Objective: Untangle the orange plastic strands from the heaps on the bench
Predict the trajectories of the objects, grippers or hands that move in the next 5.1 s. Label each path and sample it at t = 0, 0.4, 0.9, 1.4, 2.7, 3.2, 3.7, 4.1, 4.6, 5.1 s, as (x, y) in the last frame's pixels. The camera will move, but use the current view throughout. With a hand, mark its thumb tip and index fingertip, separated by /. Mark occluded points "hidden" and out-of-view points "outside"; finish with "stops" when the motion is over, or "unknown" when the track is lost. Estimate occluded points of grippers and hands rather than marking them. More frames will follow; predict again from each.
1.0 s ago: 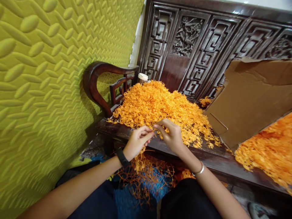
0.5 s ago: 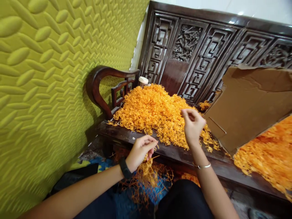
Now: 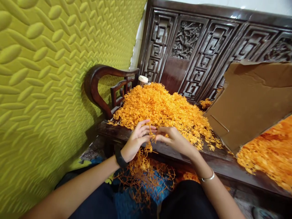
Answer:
orange plastic branched sprig: (144, 156) (139, 161) (146, 158) (143, 157) (147, 158) (129, 169) (140, 164) (140, 168) (141, 159) (139, 159)
left hand: (151, 138)/(150, 122) (156, 137)/(157, 136) (156, 129)/(157, 136) (150, 129)/(151, 134) (150, 134)/(153, 134) (152, 137)/(148, 144) (151, 137)/(149, 141) (157, 133)/(151, 142) (143, 128)/(148, 137) (150, 128)/(151, 137)
right hand: (155, 135)/(157, 139) (158, 133)/(157, 136) (160, 123)/(159, 126) (174, 110)/(173, 109) (155, 139)/(156, 140) (160, 139)/(159, 141) (153, 137)/(153, 132) (162, 123)/(165, 126) (170, 117)/(171, 113) (157, 128)/(159, 129)

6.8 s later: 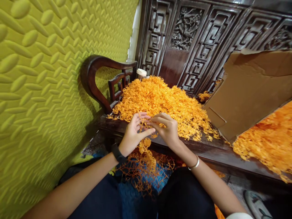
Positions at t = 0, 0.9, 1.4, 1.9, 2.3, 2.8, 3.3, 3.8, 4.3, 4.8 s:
orange plastic branched sprig: (146, 149) (154, 140) (146, 143) (153, 148) (158, 144) (157, 139) (154, 143) (161, 137) (155, 138) (156, 138)
left hand: (154, 130)/(147, 116) (148, 126)/(146, 126) (150, 123)/(147, 122) (157, 134)/(154, 139) (154, 127)/(149, 133) (150, 127)/(150, 131) (150, 122)/(151, 123) (146, 120)/(146, 121) (143, 121)/(142, 124) (151, 125)/(147, 123)
right hand: (150, 123)/(148, 125) (172, 107)/(175, 104) (153, 131)/(153, 128) (157, 127)/(158, 131) (154, 119)/(155, 124) (173, 109)/(172, 107) (166, 117)/(164, 114) (160, 129)/(159, 126) (180, 107)/(180, 108) (161, 125)/(157, 117)

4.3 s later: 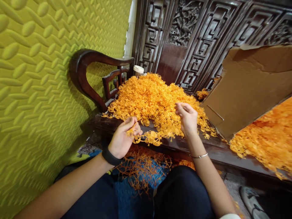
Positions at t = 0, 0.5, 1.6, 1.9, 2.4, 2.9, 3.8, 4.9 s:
orange plastic branched sprig: (150, 136) (151, 136) (147, 135) (153, 139) (147, 126) (136, 132) (142, 147) (149, 151)
left hand: (137, 119)/(136, 122) (146, 123)/(142, 121) (145, 114)/(142, 118) (144, 118)/(141, 122) (131, 110)/(132, 108) (142, 112)/(136, 119) (135, 118)/(129, 130) (154, 152)/(148, 158)
right hand: (176, 104)/(177, 105) (156, 123)/(152, 115) (154, 102)/(153, 107) (178, 98)/(175, 99) (162, 109)/(157, 107) (170, 108)/(172, 110) (242, 74)/(250, 79) (202, 149)/(199, 149)

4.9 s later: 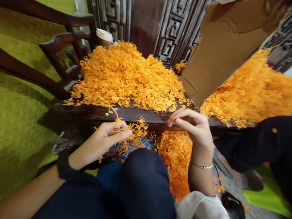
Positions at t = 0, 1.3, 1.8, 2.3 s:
orange plastic branched sprig: (125, 133) (117, 129) (120, 130) (122, 129)
left hand: (131, 132)/(126, 140) (131, 148)/(127, 154) (133, 151)/(130, 156) (131, 150)/(127, 152)
right hand: (177, 119)/(174, 119) (149, 146)/(149, 144) (154, 144)/(151, 143) (144, 154)/(145, 151)

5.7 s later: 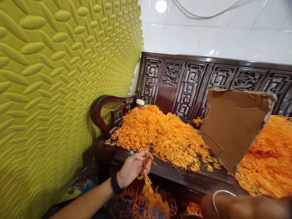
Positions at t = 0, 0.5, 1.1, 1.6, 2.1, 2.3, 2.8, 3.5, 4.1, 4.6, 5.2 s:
orange plastic branched sprig: (148, 186) (144, 170) (139, 168) (134, 176) (137, 165) (140, 170) (134, 169) (137, 170) (141, 174) (138, 179) (140, 173)
left hand: (145, 160)/(152, 160) (133, 154)/(138, 144) (135, 152)/(132, 142) (144, 165)/(142, 155) (146, 159)/(142, 149) (145, 160)/(139, 150) (140, 151)/(135, 146) (138, 147)/(134, 147) (135, 146)/(144, 146) (134, 147)/(135, 151) (130, 142)/(137, 146)

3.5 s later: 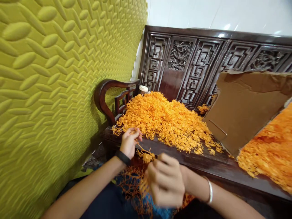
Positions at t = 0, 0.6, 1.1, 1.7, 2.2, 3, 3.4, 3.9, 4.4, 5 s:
orange plastic branched sprig: (145, 153) (149, 157) (147, 161) (149, 156) (150, 154) (175, 143) (164, 149) (145, 146) (141, 144) (142, 134)
left hand: (145, 132)/(141, 132) (143, 132)/(152, 132) (141, 133)/(142, 137) (137, 128)/(145, 132) (155, 158)/(158, 156) (155, 161)/(165, 153) (145, 167)/(163, 145) (140, 132)/(153, 130) (152, 147)/(153, 151) (148, 134)/(149, 143)
right hand: (147, 176)/(148, 181) (165, 129)/(165, 127) (143, 146)/(142, 150) (184, 115)/(185, 113) (154, 134)/(148, 149) (171, 131)/(172, 126) (166, 149)/(166, 151) (148, 155)/(146, 158) (153, 142)/(151, 139) (190, 118)/(189, 118)

